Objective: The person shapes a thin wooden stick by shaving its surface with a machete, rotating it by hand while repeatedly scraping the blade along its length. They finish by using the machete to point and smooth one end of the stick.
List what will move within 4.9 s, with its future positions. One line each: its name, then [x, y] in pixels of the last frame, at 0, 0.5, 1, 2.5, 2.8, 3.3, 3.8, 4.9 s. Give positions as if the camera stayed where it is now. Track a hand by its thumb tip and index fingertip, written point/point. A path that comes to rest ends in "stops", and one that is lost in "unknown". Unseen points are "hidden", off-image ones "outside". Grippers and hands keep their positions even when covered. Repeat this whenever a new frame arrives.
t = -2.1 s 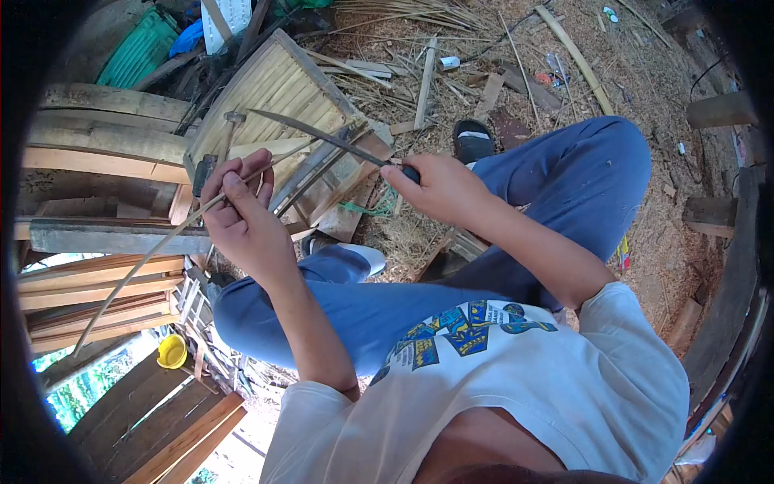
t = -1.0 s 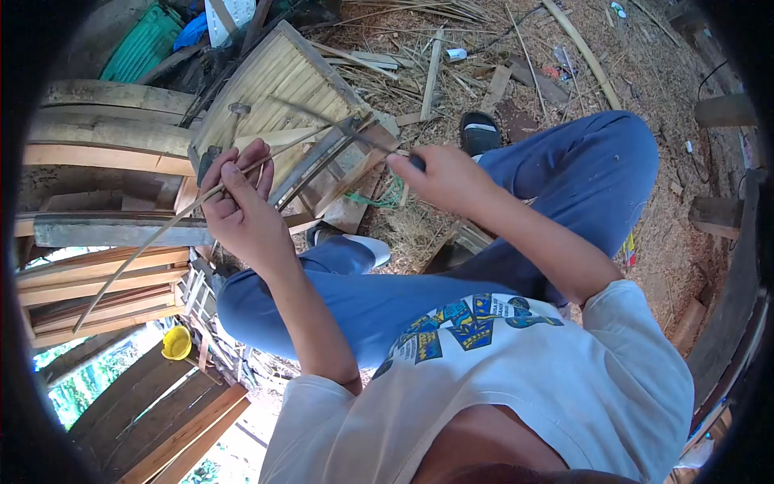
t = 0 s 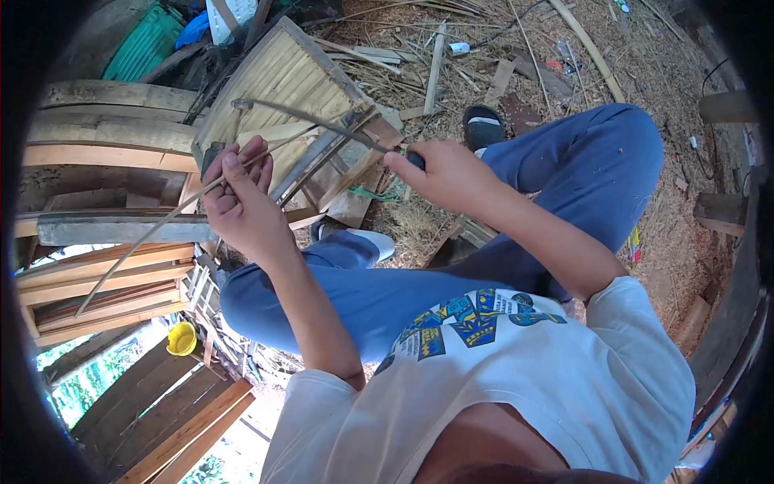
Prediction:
machete with black handle: [348, 134] [372, 119] [350, 135] [369, 116] [380, 117] hidden hidden outside
thin wooden stick: [200, 194] [202, 193] [203, 192] [202, 191] [184, 201] [126, 209] [156, 104] [149, 120]
left hand: [228, 158]/[235, 148] [222, 159]/[232, 151] [228, 155]/[234, 150] [221, 161]/[230, 150] [164, 198]/[176, 176] [122, 238]/[120, 201] [132, 175]/[132, 146] [131, 187]/[130, 158]
right hand: [394, 159]/[425, 171] [400, 146]/[431, 159] [395, 158]/[425, 169] [402, 144]/[428, 153] [399, 122]/[413, 162] outside outside outside

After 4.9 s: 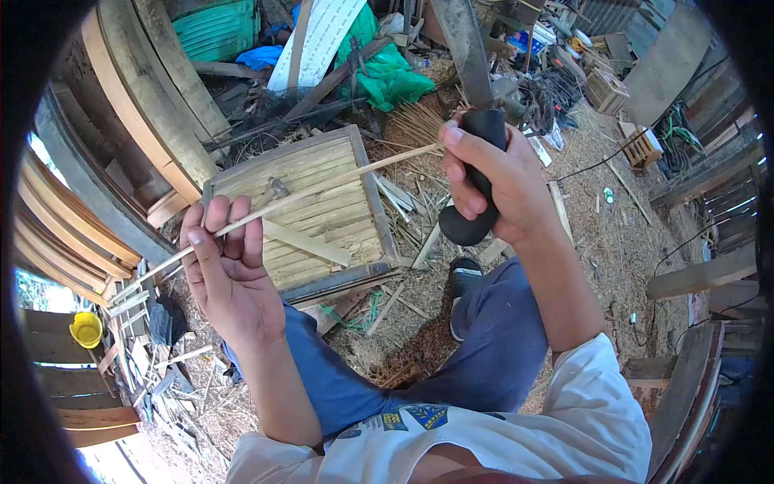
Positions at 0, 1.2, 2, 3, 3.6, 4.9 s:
machete with black handle: [473, 70] [501, 77] [536, 78] [485, 92] [486, 91] [477, 143]
thin wooden stick: [271, 208] [286, 222] [320, 192] [319, 272] [214, 250] [405, 231]
left hand: [189, 241]/[197, 201] [211, 237]/[224, 210] [300, 233]/[320, 223] [359, 249]/[357, 238] unknown
right hand: [451, 133]/[449, 138] [480, 164]/[482, 157] [497, 146]/[504, 138] [469, 165]/[466, 170] [468, 164]/[466, 171] [463, 183]/[455, 190]

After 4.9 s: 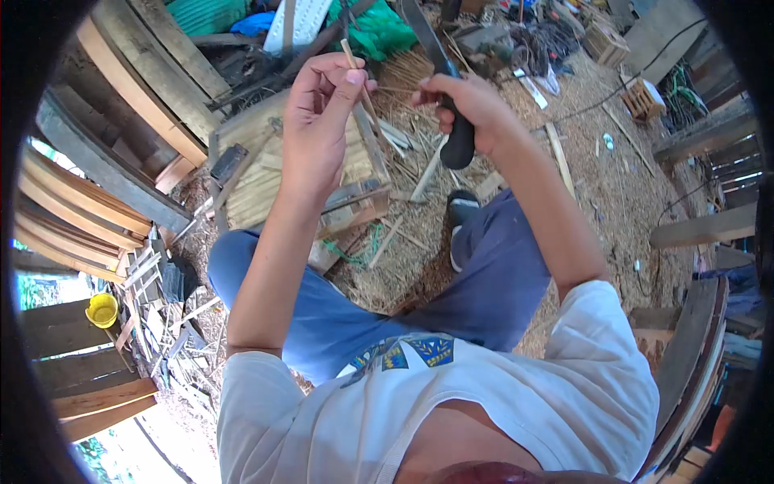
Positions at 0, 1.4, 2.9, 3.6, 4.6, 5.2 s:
machete with black handle: [435, 51] [470, 110] [439, 113] [263, 212] [199, 311] [200, 320]
thin wooden stick: [368, 106] [339, 193] [232, 244] [200, 276] [231, 301] [240, 309]
left hand: [352, 75]/[357, 68] [301, 148]/[285, 104] [152, 238]/[85, 213] [121, 279]/[94, 274] [168, 307]/[131, 315] [177, 319]/[136, 330]
right hand: [426, 83]/[422, 91] [463, 147]/[464, 153] [436, 153]/[444, 158] [334, 303]/[334, 323] [268, 388]/[311, 399] [286, 403]/[324, 403]

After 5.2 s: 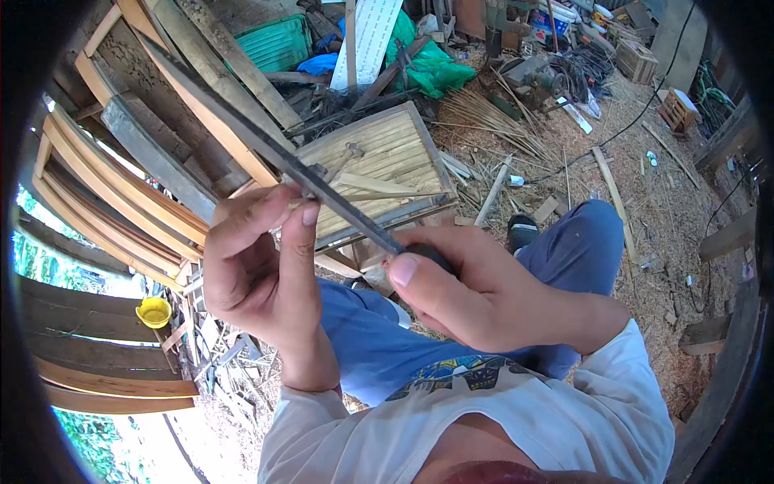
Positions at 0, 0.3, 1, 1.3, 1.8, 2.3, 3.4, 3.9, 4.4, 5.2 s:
machete with black handle: [335, 202] [352, 202] [331, 217] [342, 219] [333, 228] [344, 230] [363, 216] [406, 195] [415, 194] [389, 230]
thin wooden stick: [369, 197] [373, 203] [375, 214] [368, 216] [377, 217] [383, 217] [377, 219] [385, 204] [439, 198] [444, 200]
left hand: [307, 210]/[276, 199] [297, 218]/[268, 214] [309, 231]/[279, 232] [312, 234]/[280, 237] [300, 236]/[270, 236] [299, 235]/[274, 239] [303, 249]/[275, 254] [300, 226]/[279, 214] [356, 219]/[323, 209] [397, 276]/[360, 239]
right hand: [392, 269]/[414, 303] [404, 261]/[427, 301] [396, 281]/[424, 323] [402, 288]/[421, 321] [395, 282]/[426, 322] [398, 280]/[430, 323] [418, 262]/[447, 290] [447, 226]/[467, 265] [466, 243]/[472, 269] [454, 252]/[474, 275]

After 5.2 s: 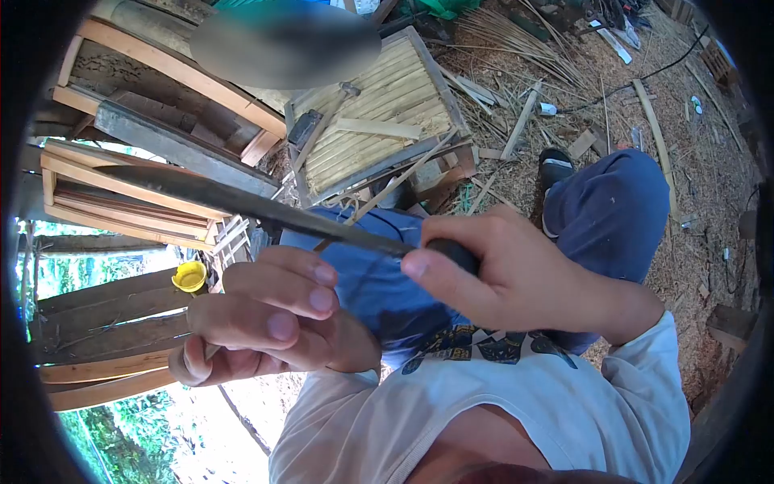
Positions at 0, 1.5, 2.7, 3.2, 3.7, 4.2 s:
machete with black handle: [327, 230] [399, 149] [457, 150] [435, 132] [445, 122] [443, 134]
thin wooden stick: [357, 217] [323, 202] [388, 51] [324, 99] [335, 85] [341, 96]
left hand: [269, 359]/[194, 343] [194, 289]/[159, 286] outside [214, 103]/[263, 108] [255, 84]/[292, 95] [265, 99]/[307, 106]
right hand: [410, 263]/[456, 275] [442, 187]/[453, 205] [472, 160]/[477, 183] [457, 166]/[460, 179] [466, 158]/[467, 169] [463, 156]/[466, 169]

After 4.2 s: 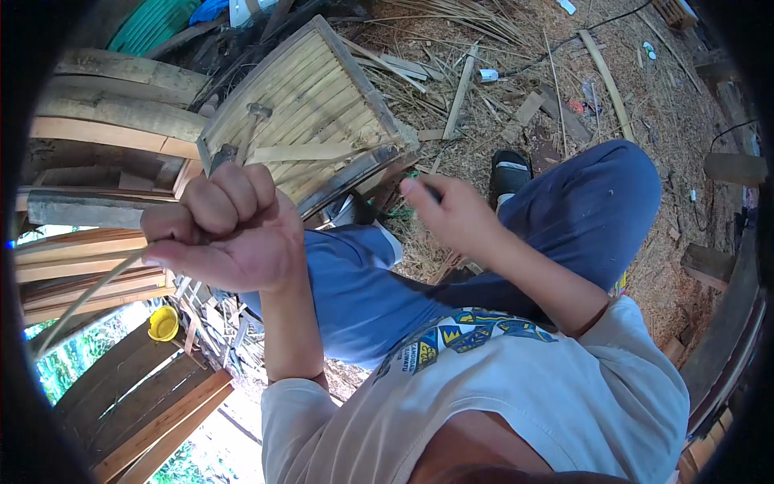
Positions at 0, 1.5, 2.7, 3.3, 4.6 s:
machete with black handle: [377, 160] [491, 64] outside outside outside
thin wooden stick: [230, 200] [220, 221] [354, 11] [328, 72] [385, 170]
left hand: [141, 264]/[195, 231] [128, 281]/[145, 277] [310, 44]/[385, 43] [362, 63]/[350, 44] [389, 85]/[408, 99]
right hand: [406, 188]/[412, 193] [488, 155]/[497, 167] outside outside [498, 40]/[515, 27]

